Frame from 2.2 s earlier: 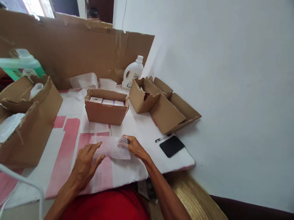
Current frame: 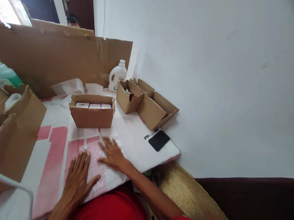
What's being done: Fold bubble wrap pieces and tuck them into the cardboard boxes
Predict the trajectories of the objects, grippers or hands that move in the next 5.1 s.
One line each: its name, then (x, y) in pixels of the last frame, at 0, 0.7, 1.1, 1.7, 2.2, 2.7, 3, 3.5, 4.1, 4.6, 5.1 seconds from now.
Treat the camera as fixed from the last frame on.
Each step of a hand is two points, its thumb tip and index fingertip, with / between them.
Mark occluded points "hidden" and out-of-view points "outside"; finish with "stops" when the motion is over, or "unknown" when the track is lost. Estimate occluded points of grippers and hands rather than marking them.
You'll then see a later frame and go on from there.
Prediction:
small bubble wrap sheet: (102, 164) (100, 176) (99, 173) (97, 165) (96, 162) (97, 162) (97, 162) (97, 168) (95, 164) (96, 165) (95, 160)
left hand: (97, 175)/(90, 155) (69, 201)/(86, 183) (75, 190)/(78, 185) (77, 176)/(76, 172) (92, 187)/(96, 176) (88, 185)/(94, 174) (84, 183)/(92, 177) (93, 194)/(95, 178) (88, 184)/(89, 181) (93, 184)/(94, 173) (90, 166)/(90, 159)
right hand: (98, 162)/(100, 143) (126, 192)/(121, 168) (125, 171)/(120, 169) (121, 163)/(121, 168) (123, 162)/(123, 165) (108, 179)/(105, 173) (99, 180)/(97, 179) (105, 179)/(100, 179) (109, 175)/(107, 180) (108, 174)/(107, 171) (106, 162)/(106, 165)

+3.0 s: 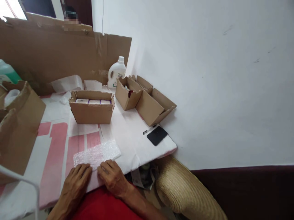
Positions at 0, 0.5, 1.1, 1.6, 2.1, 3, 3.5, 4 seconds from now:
small bubble wrap sheet: (97, 155) (98, 161) (96, 158) (96, 158) (96, 153) (92, 145) (93, 84) (92, 100)
left hand: (85, 175)/(92, 169) (94, 185)/(96, 170) (89, 175)/(90, 172) (94, 175)/(95, 165) (90, 159)/(90, 152) (92, 156)/(95, 147) (83, 107)/(80, 93) (86, 108)/(87, 101)
right hand: (100, 172)/(98, 171) (106, 171)/(100, 170) (109, 167)/(107, 171) (108, 166)/(107, 164) (106, 155)/(106, 158) (97, 152)/(95, 147) (103, 95)/(101, 100) (95, 104)/(97, 106)

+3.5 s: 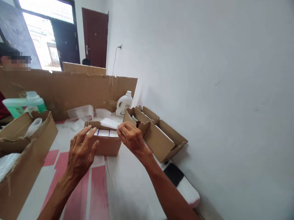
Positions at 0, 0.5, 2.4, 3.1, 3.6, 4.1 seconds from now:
cardboard box of white and purple cartons: (105, 139) (105, 139) (59, 141) (56, 135) stops
small bubble wrap sheet: (110, 123) (104, 133) (58, 126) stops
long bubble wrap sheet: (81, 112) (81, 112) (81, 112) (81, 112) (102, 113) (98, 113)
left hand: (97, 142)/(97, 129) (97, 139)/(99, 133) (80, 162)/(59, 161) (77, 155)/(59, 152) (82, 158)/(70, 152) (85, 163)/(79, 157)
right hand: (116, 131)/(113, 134) (105, 135)/(107, 136) (73, 117)/(65, 121) (74, 124)/(73, 121) (89, 121)/(90, 118) (105, 114)/(106, 114)

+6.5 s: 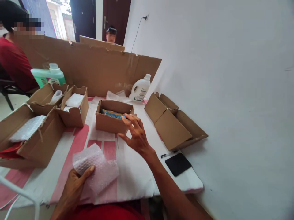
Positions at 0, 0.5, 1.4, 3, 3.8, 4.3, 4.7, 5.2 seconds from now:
long bubble wrap sheet: (96, 169) (95, 158) (117, 177) (105, 160) (112, 165) (110, 169) (107, 183) (110, 169)
left hand: (94, 166)/(94, 168) (102, 168)/(98, 163) (106, 165)/(103, 169) (96, 175)/(97, 159) (93, 174)/(91, 155) (97, 183)/(91, 158) (63, 198)/(79, 184) (78, 172)/(76, 171)
right hand: (119, 132)/(119, 118) (113, 171)/(110, 171) (115, 162)/(119, 168) (71, 172)/(79, 157) (81, 183)/(89, 156) (128, 179)/(134, 154) (142, 200)/(135, 178) (142, 175)/(141, 176)

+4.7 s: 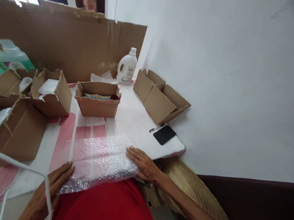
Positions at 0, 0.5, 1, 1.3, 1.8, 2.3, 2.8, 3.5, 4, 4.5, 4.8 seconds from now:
long bubble wrap sheet: (99, 163) (100, 150) (98, 150) (96, 151) (97, 150) (95, 151) (97, 149) (101, 148) (104, 147) (118, 138) (118, 137)
left hand: (60, 183)/(73, 169) (68, 159)/(68, 159) (69, 155)/(64, 150) (91, 165)/(95, 152) (94, 169)/(98, 156) (95, 168)/(99, 155) (99, 166)/(100, 152) (76, 168)/(70, 162) (80, 165)/(74, 170) (110, 142)/(102, 141) (117, 142)/(111, 140)
right hand: (133, 170)/(126, 154) (132, 150)/(131, 151) (131, 147)/(131, 149) (130, 146)/(131, 150) (103, 165)/(103, 152) (126, 155)/(127, 144) (129, 146)/(127, 148) (99, 164)/(98, 162) (101, 163)/(97, 160) (105, 163)/(100, 160) (106, 163)/(102, 165)

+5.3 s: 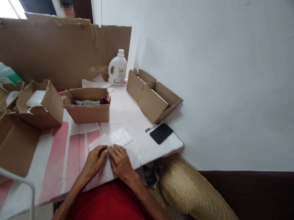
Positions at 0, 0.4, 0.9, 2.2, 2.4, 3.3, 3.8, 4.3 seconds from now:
cardboard box of colorful packets: (87, 106) (87, 106) (87, 106) (87, 106) (87, 106) (87, 106) (87, 106) (105, 104)
long bubble wrap sheet: (110, 141) (110, 146) (113, 146) (113, 152) (114, 157) (83, 101) (84, 102) (103, 99)
left hand: (107, 150)/(108, 148) (96, 153)/(86, 149) (105, 157)/(101, 150) (104, 151)/(102, 147) (105, 153)/(105, 152) (72, 98)/(73, 93) (57, 98)/(56, 94) (83, 114)/(82, 106)
right hand: (112, 157)/(106, 148) (111, 159)/(107, 153) (112, 159)/(110, 162) (120, 145)/(121, 142) (120, 147)/(122, 146) (91, 99)/(95, 98) (103, 84)/(106, 85) (118, 108)/(119, 103)

